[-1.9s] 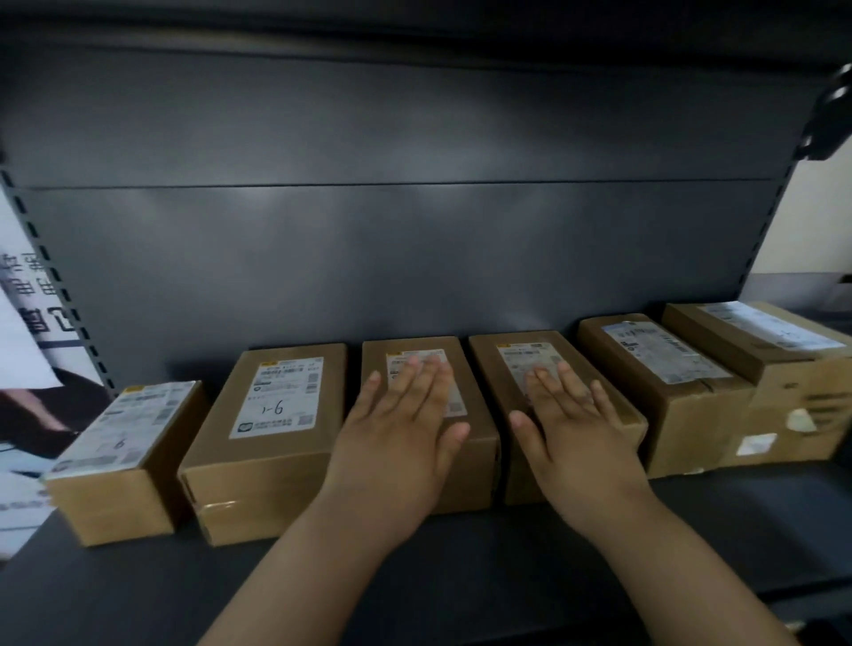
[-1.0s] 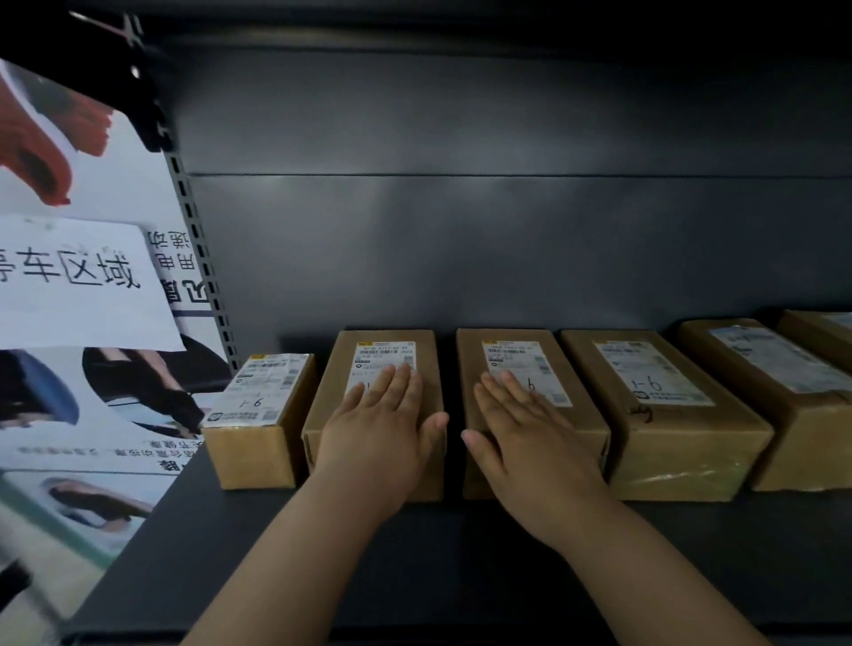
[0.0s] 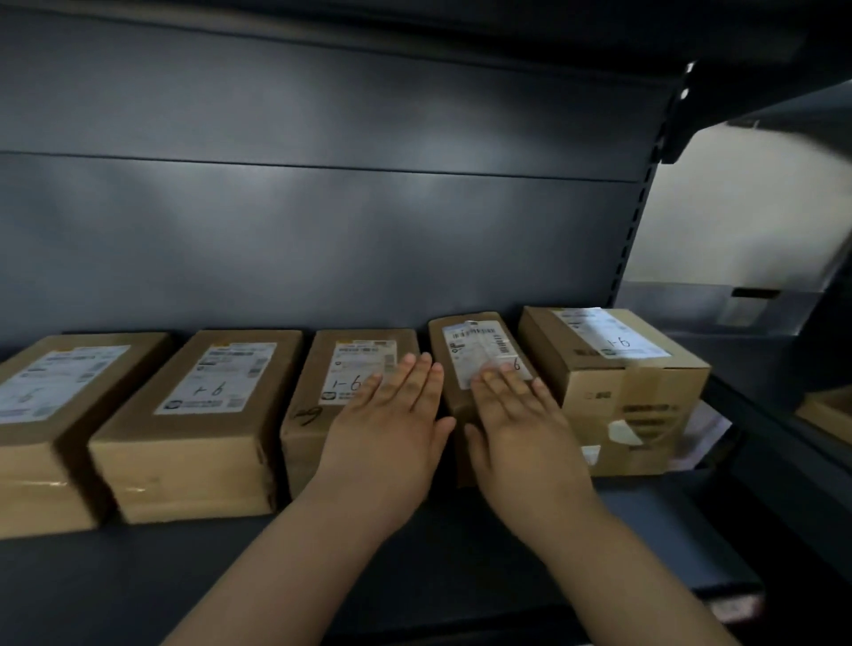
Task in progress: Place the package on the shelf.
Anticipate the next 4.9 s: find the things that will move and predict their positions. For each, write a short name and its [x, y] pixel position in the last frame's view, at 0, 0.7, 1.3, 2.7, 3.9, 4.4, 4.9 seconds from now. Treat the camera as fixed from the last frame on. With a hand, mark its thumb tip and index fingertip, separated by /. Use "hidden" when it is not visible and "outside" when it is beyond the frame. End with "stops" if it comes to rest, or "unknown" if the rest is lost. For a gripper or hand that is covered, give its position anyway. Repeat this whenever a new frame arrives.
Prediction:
narrow brown box with white label: [482, 373] [510, 387] [522, 390] [239, 579] hidden hidden hidden
left hand: [453, 406]/[440, 342] [507, 396]/[520, 343] [496, 397]/[527, 340] outside outside outside outside
right hand: [471, 425]/[481, 398] [570, 390]/[596, 362] [573, 388]/[596, 360] outside outside outside outside

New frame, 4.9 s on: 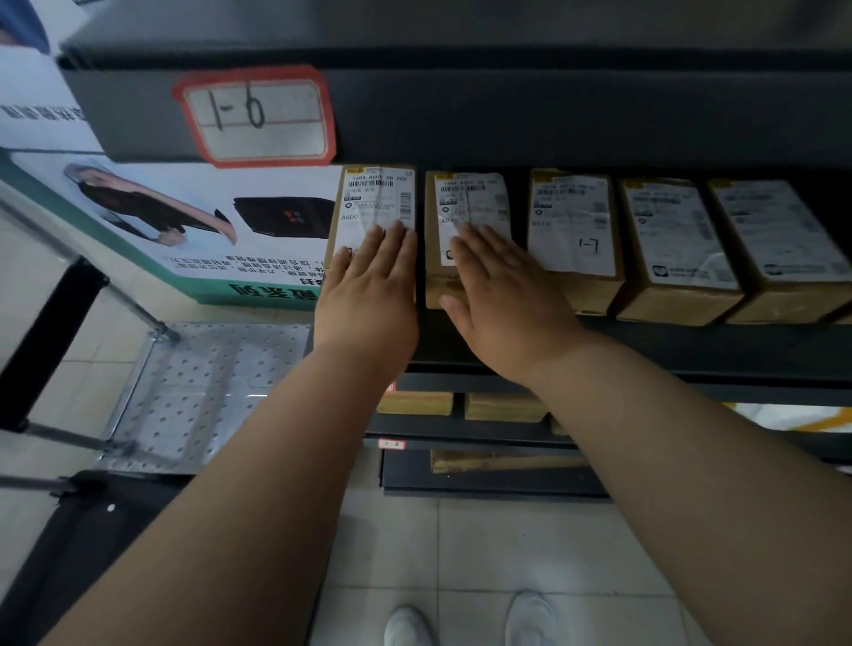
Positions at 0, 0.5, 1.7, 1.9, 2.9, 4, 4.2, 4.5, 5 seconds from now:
left hand: [411, 284]/[409, 210] [460, 253]/[448, 178] [623, 284]/[616, 226] [630, 280]/[620, 220] [847, 276]/[827, 211] outside outside outside outside
right hand: [440, 288]/[452, 224] [524, 259]/[548, 198] [647, 261]/[680, 213] [663, 254]/[698, 203] outside outside outside outside outside

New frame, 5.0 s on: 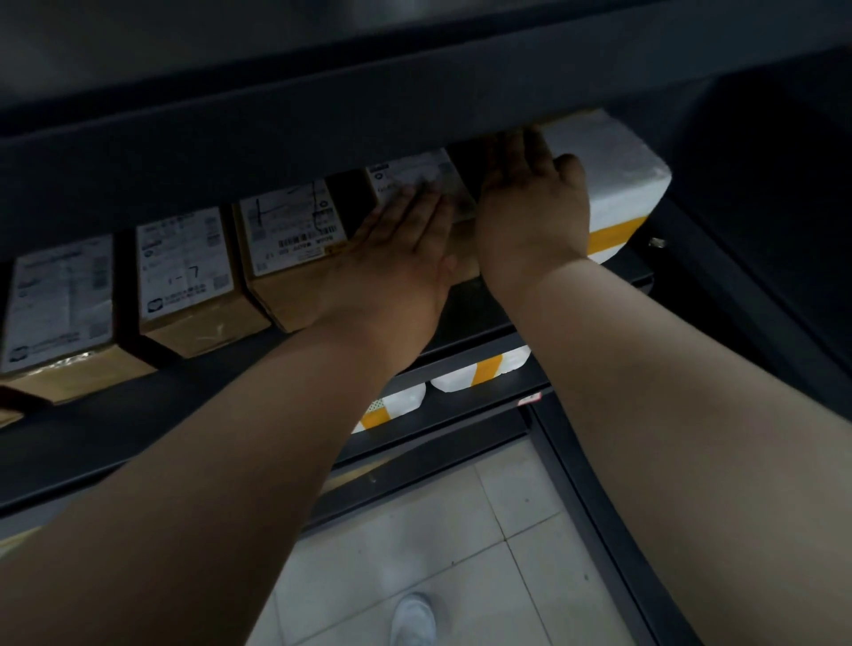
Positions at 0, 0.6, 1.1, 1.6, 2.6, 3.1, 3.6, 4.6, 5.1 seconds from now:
white foam box with yellow tape: [602, 180] [617, 171] [601, 175] [601, 175] hidden hidden hidden hidden hidden
brown taped box marked 1-8: outside outside outside outside [33, 481] [40, 476] [49, 473] stops
white wrapped parcel with yellow tape: [387, 409] [387, 409] [387, 409] [387, 409] [387, 409] [387, 409] [387, 409] [387, 409] [360, 362]
left hand: [455, 245]/[442, 189] [446, 242]/[445, 179] [398, 306]/[387, 226] [76, 595]/[93, 504] [70, 533]/[50, 495] [71, 532]/[46, 495] [61, 535]/[31, 499] [232, 497]/[208, 450] [293, 477]/[271, 434]
right hand: [486, 188]/[493, 119] [506, 201]/[502, 120] [472, 264]/[487, 192] [217, 538]/[253, 455] [146, 506]/[133, 467] [148, 504]/[131, 462] [144, 508]/[139, 457] [296, 423]/[305, 376] [356, 417]/[360, 377]

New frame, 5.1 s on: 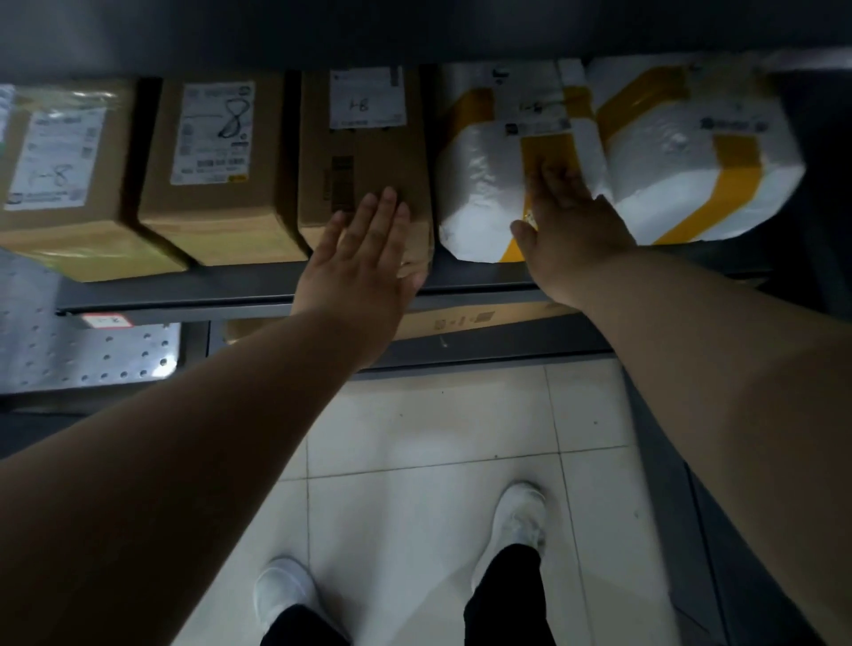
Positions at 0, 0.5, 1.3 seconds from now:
white wrapped parcel with yellow tape: [513, 160] [532, 163] [528, 153]
white wrapped parcel with yellow tape: [695, 147] [708, 151] [733, 149]
left hand: [418, 262]/[398, 190] [561, 227]/[545, 149] [588, 217]/[574, 148]
right hand: [516, 215]/[533, 160] [679, 188]/[708, 131] [710, 179]/[709, 133]

